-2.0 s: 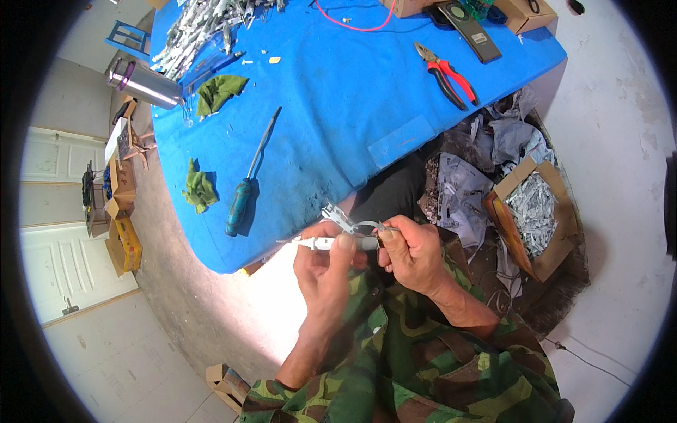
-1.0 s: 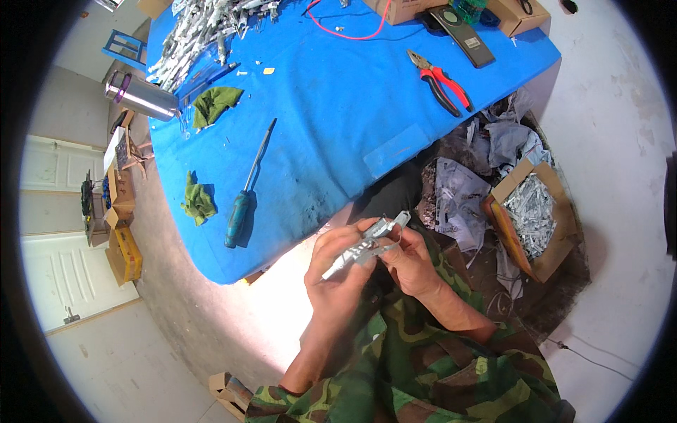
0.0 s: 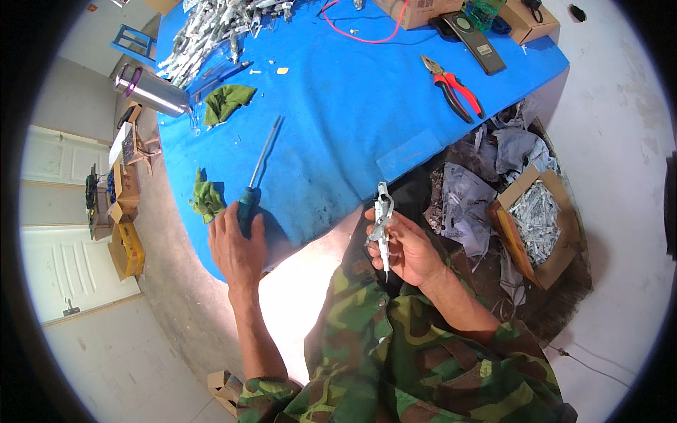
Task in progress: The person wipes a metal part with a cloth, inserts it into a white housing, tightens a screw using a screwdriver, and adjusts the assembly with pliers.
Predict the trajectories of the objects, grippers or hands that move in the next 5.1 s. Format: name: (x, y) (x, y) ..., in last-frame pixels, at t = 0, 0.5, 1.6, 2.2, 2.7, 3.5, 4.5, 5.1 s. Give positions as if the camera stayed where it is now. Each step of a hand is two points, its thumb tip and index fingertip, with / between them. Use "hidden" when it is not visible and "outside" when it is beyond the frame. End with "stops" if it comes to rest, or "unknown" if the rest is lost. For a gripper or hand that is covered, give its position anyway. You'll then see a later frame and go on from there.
white and silver metal hinge assembly: (382, 224) (388, 206) (379, 203) (380, 197) (382, 196) (373, 196) stops
teal-handled screwdriver: (253, 185) (296, 258) (327, 269) (333, 267) (337, 269) (330, 262) (327, 272) (324, 272)
left hand: (254, 219)/(235, 206) (273, 300)/(267, 287) (309, 307)/(300, 288) (317, 308)/(314, 280) (325, 308)/(320, 281) (314, 301)/(309, 274) (309, 313)/(303, 286) (300, 315)/(307, 282)
right hand: (393, 219)/(368, 215) (403, 198)/(381, 191) (388, 198)/(380, 198) (386, 195)/(370, 207) (384, 198)/(369, 209) (376, 202)/(366, 207) (374, 214)/(369, 209) (372, 214)/(367, 208)

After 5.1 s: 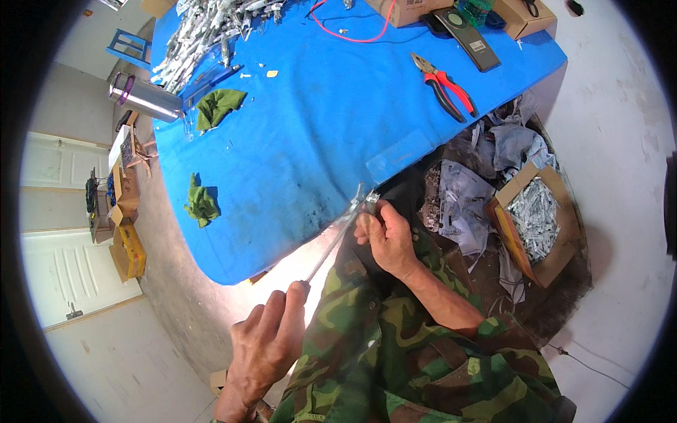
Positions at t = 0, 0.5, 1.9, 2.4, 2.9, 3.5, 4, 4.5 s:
white and silver metal hinge assembly: (364, 202) (364, 205) (392, 207) (381, 209) (386, 210) (391, 212) (408, 218) (406, 216)
teal-handled screwdriver: (311, 277) (308, 288) (317, 289) (315, 288) (327, 287) (335, 287) (352, 294) (361, 296)
left hand: (291, 317)/(296, 286) (291, 322)/(287, 294) (294, 323)/(292, 300) (294, 322)/(293, 300) (311, 315)/(311, 299) (323, 314)/(322, 293) (336, 324)/(338, 300) (346, 329)/(351, 298)
right hand: (363, 217)/(359, 211) (361, 218)/(359, 210) (405, 214)/(406, 206) (397, 218)/(393, 212) (402, 217)/(400, 202) (403, 194)/(404, 193) (435, 173)/(421, 191) (437, 171)/(423, 187)

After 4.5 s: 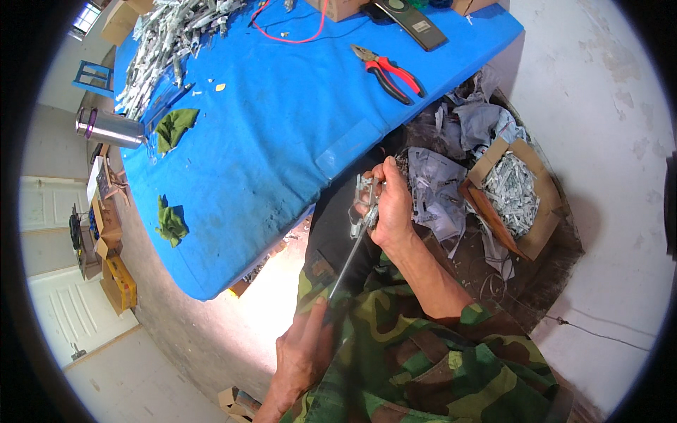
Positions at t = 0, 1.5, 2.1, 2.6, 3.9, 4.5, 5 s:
white and silver metal hinge assembly: (366, 208) (365, 195) (369, 192) (366, 191) (414, 164) (448, 147) (443, 151)
teal-handled screwdriver: (332, 294) (341, 284) (343, 282) (342, 284) (210, 201) stops
red and black pliers: (381, 69) (381, 69) (381, 69) (381, 69) (381, 69) (381, 69) (365, 77)
left hand: (323, 329)/(321, 297) (337, 313)/(333, 288) (340, 311)/(335, 284) (344, 308)/(334, 285) (216, 225)/(199, 210) (382, 94)/(355, 99) (356, 82)/(341, 91)
right hand: (393, 158)/(380, 176) (389, 156)/(379, 172) (390, 159)/(381, 171) (391, 159)/(380, 171) (455, 158)/(429, 153) (461, 167)/(456, 150) (466, 163)/(453, 148)

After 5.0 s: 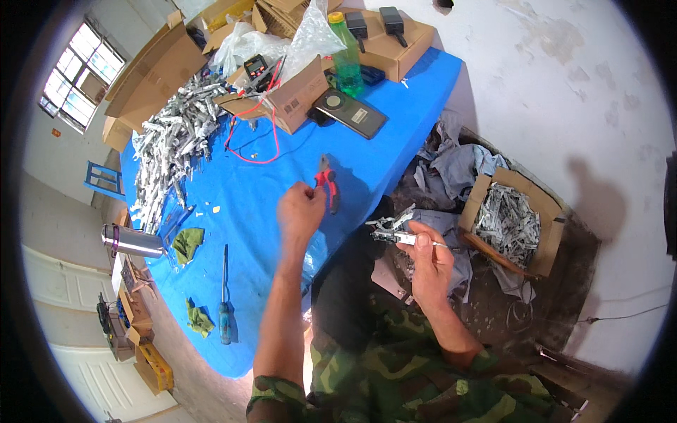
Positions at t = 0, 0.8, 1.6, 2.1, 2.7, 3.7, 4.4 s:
white and silver metal hinge assembly: (399, 232) (341, 271) (337, 290) (343, 288) (340, 293) (338, 295) (351, 281)
red and black pliers: (326, 182) (338, 324) (349, 331) (333, 331) (315, 337) (317, 325) (331, 321)
left hand: (321, 187)/(312, 196) (337, 337)/(327, 322) (366, 345)/(364, 329) (347, 344)/(344, 329) (329, 351)/(326, 331) (328, 337)/(310, 321) (336, 336)/(322, 317)
right hand: (420, 236)/(409, 225) (356, 287)/(348, 275) (356, 297)/(344, 278) (365, 302)/(348, 289) (356, 309)/(345, 294) (354, 323)/(347, 303) (355, 287)/(353, 278)

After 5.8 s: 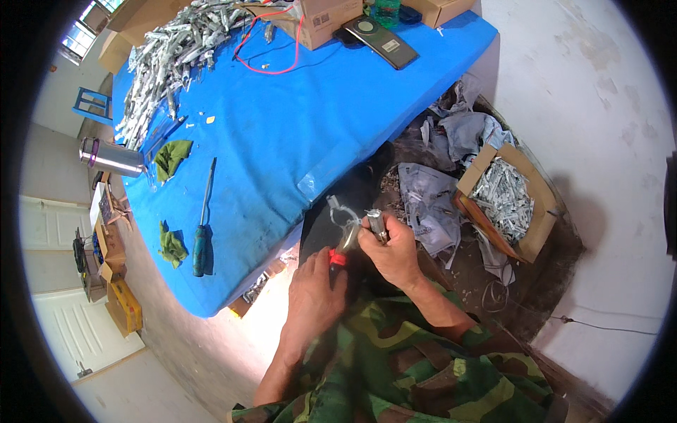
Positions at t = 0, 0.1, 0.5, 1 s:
white and silver metal hinge assembly: (365, 220) (373, 216) (403, 206) (481, 217)
right hand: (361, 231)/(364, 227) (367, 226)/(370, 222) (396, 210)/(398, 208) (493, 206)/(483, 208)

